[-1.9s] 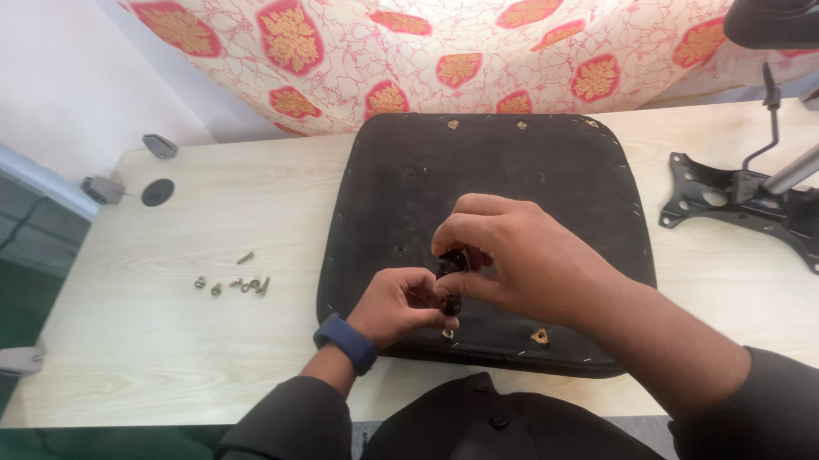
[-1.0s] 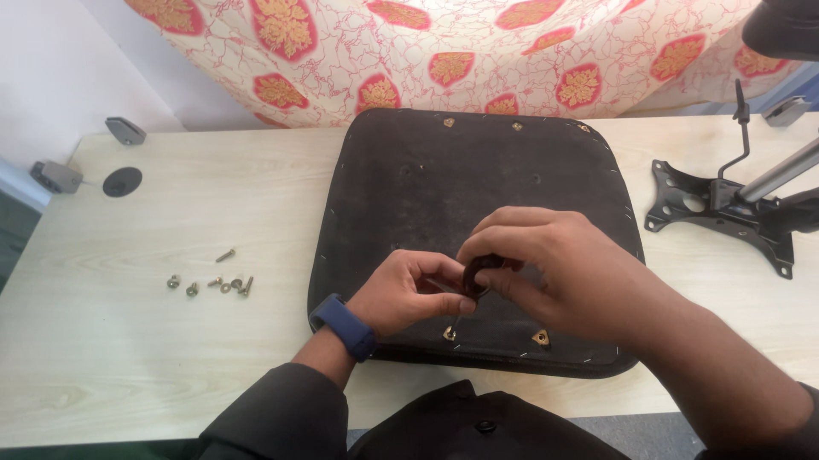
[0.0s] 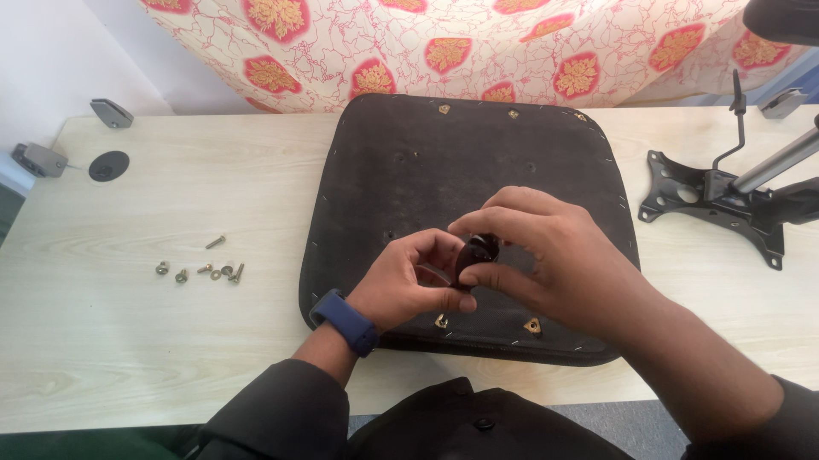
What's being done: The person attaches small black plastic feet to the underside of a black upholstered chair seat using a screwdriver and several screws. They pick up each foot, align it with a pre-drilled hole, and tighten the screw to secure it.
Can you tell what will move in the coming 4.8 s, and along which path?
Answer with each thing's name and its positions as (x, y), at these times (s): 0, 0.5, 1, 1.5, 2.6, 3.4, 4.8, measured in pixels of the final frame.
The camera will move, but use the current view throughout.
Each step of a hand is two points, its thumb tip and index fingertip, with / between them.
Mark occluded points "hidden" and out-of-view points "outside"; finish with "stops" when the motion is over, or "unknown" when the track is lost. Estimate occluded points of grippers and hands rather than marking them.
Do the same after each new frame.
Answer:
left hand: (469, 306)/(466, 263) (471, 299)/(472, 276) (465, 301)/(471, 270) (469, 308)/(467, 270) (466, 301)/(464, 275) (459, 299)/(463, 272) (462, 286)/(469, 261)
right hand: (467, 278)/(456, 235) (475, 286)/(460, 253) (479, 278)/(453, 254) (471, 285)/(452, 251) (457, 292)/(432, 243) (464, 272)/(450, 230) (472, 280)/(446, 252)

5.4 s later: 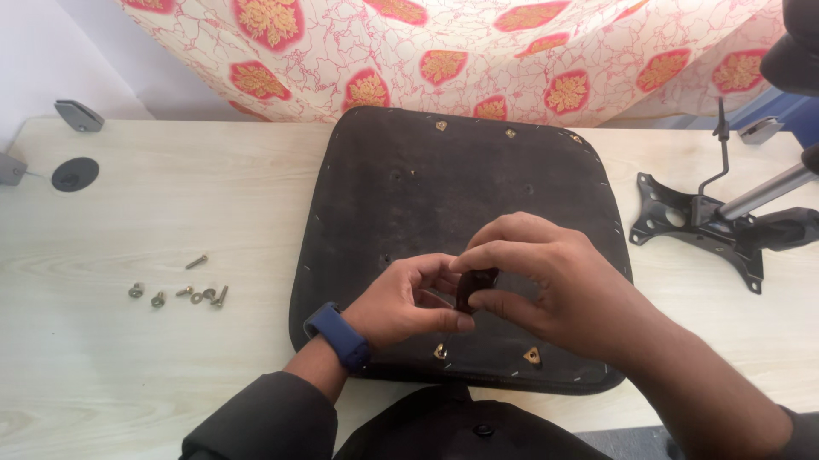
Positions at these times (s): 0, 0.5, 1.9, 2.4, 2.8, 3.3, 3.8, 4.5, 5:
black-handled screwdriver: (471, 289) (477, 293) (479, 288) (488, 297) (485, 295) (497, 294) (492, 294) (493, 295) (488, 300)
metal screw: (442, 350) (446, 346) (448, 338) (456, 339) (459, 339) stops
left hand: (468, 323)/(478, 281) (468, 333)/(475, 285) (473, 323)/(471, 301) (478, 318)/(483, 297) (470, 326)/(478, 293) (486, 338)/(486, 301) (482, 318)/(490, 289) (479, 311)/(486, 289) (469, 325)/(482, 290)
right hand: (480, 307)/(460, 269) (479, 304)/(460, 266) (483, 314)/(467, 258) (501, 304)/(483, 272) (510, 304)/(489, 264) (497, 312)/(493, 261) (513, 304)/(490, 269) (521, 306)/(496, 265) (503, 307)/(486, 272)

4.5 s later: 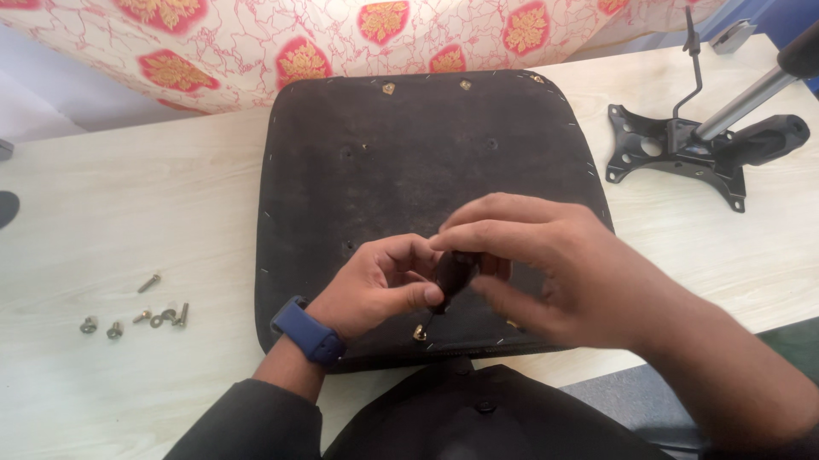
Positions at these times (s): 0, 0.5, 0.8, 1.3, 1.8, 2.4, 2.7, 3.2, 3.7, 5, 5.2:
left hand: (440, 295)/(448, 267) (433, 311)/(444, 269) (433, 302)/(444, 277) (428, 303)/(445, 268) (434, 293)/(453, 273) (437, 302)/(453, 269) (435, 300)/(444, 266) (430, 305)/(440, 272) (435, 324)/(441, 272) (446, 327)/(447, 281) (444, 311)/(448, 261)
right hand: (476, 288)/(443, 249) (459, 292)/(435, 256) (456, 306)/(430, 273) (451, 303)/(434, 260) (445, 312)/(424, 264) (439, 293)/(422, 263) (451, 295)/(429, 262) (444, 297)/(429, 255) (431, 312)/(429, 257) (459, 310)/(459, 264) (462, 313)/(425, 268)

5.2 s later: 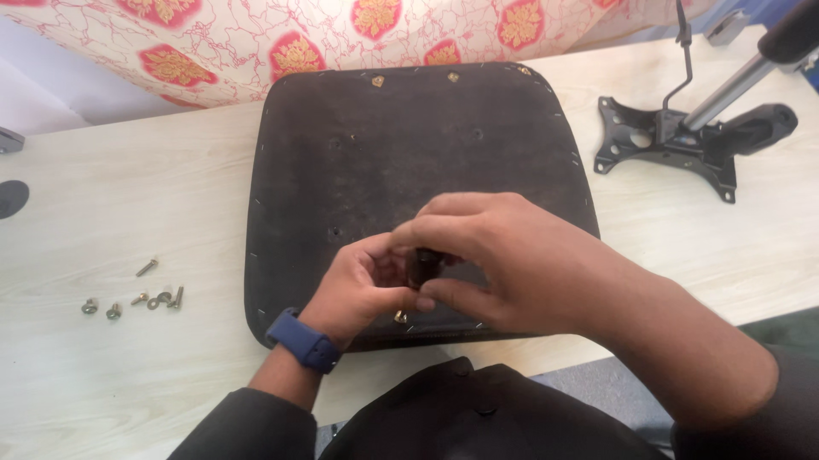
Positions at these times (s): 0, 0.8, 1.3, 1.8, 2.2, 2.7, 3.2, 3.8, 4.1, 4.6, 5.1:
black-handled screwdriver: (422, 268) (458, 245) (469, 252) (464, 269) (468, 268) (470, 273) (482, 270) (480, 266) (481, 260) (472, 260) (472, 259)
left hand: (423, 300)/(430, 251) (423, 290)/(425, 256) (423, 284)/(414, 252) (426, 292)/(413, 258) (436, 291)/(415, 230) (427, 284)/(391, 195) (441, 297)/(404, 196) (437, 283)/(412, 203) (431, 275)/(409, 203) (432, 305)/(405, 210) (431, 306)/(420, 248)
right hand: (429, 297)/(395, 254) (458, 275)/(419, 247) (435, 274)/(403, 239) (447, 271)/(399, 257) (440, 278)/(391, 234) (436, 268)/(407, 246) (431, 248)/(426, 227) (439, 269)/(404, 248) (444, 274)/(410, 246) (441, 268)/(403, 243) (441, 270)/(416, 245)

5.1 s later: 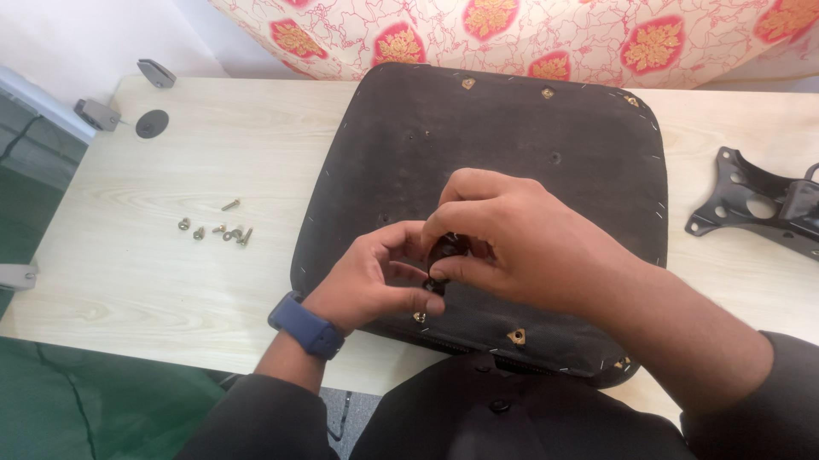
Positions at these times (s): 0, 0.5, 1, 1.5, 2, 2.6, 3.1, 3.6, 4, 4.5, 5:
black-handled screwdriver: (442, 262) (448, 260) (490, 236) (492, 231) (449, 233) (449, 233) (449, 233) (449, 233) (449, 233) (439, 251) (483, 255)
black upholstered chair seat: (486, 210) (486, 210) (486, 210) (486, 210) (469, 188) (463, 202) (463, 211) stops
long metal screw: (246, 236) (246, 236) (246, 236) (246, 236) (246, 236) (246, 236) (246, 236) (249, 233) (279, 205) (408, 302) (466, 325)
metal screw: (420, 317) (410, 311) (401, 305) stops
left hand: (437, 306)/(444, 247) (451, 315)/(454, 281) (378, 273)/(380, 255) (362, 263)/(318, 214) (346, 249)/(317, 208) (309, 234)/(270, 197) (260, 249)/(248, 236) (249, 244)/(247, 244) (280, 216)/(279, 209) (417, 293)/(425, 278) (468, 325)/(471, 313)
right hand: (448, 272)/(431, 242) (440, 275)/(454, 233) (529, 191)/(528, 191) (548, 234)/(552, 212) (527, 243)/(540, 212) (510, 268)/(530, 225) (508, 269)/(529, 228) (506, 270)/(527, 228) (507, 268)/(526, 226) (507, 268)/(527, 230) (543, 283)/(564, 257)

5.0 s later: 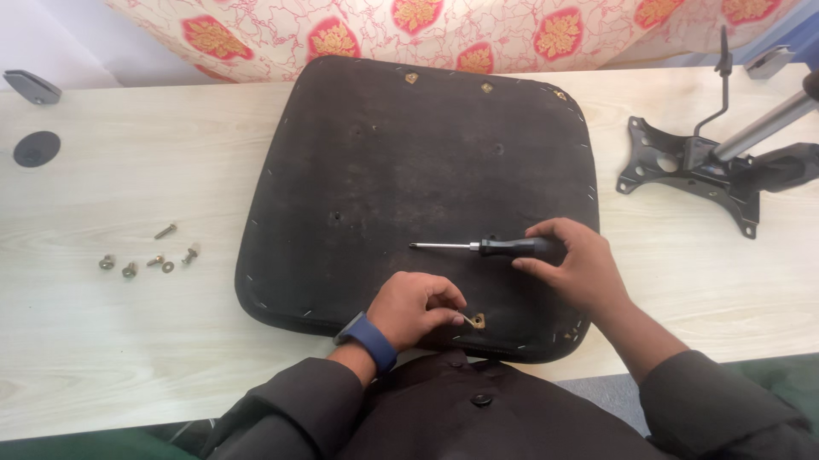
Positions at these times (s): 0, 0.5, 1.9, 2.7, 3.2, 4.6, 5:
black-handled screwdriver: (493, 247) (596, 241) (798, 322) outside (795, 301) (629, 278) (641, 284)
long metal screw: (467, 318) (492, 321) (503, 331) (521, 324) (512, 327) hidden (614, 341)
left hand: (460, 318)/(461, 305) (478, 318)/(481, 314) (491, 333)/(494, 323) (498, 322)/(497, 322) (488, 317)/(484, 311) (490, 315)/(485, 298) (494, 313)/(492, 298)
right hand: (520, 265)/(534, 237) (554, 256)/(569, 225) (541, 312)/(540, 263) (546, 298)/(513, 244) (546, 290)/(513, 224) (544, 293)/(538, 238) (536, 281)/(528, 231)

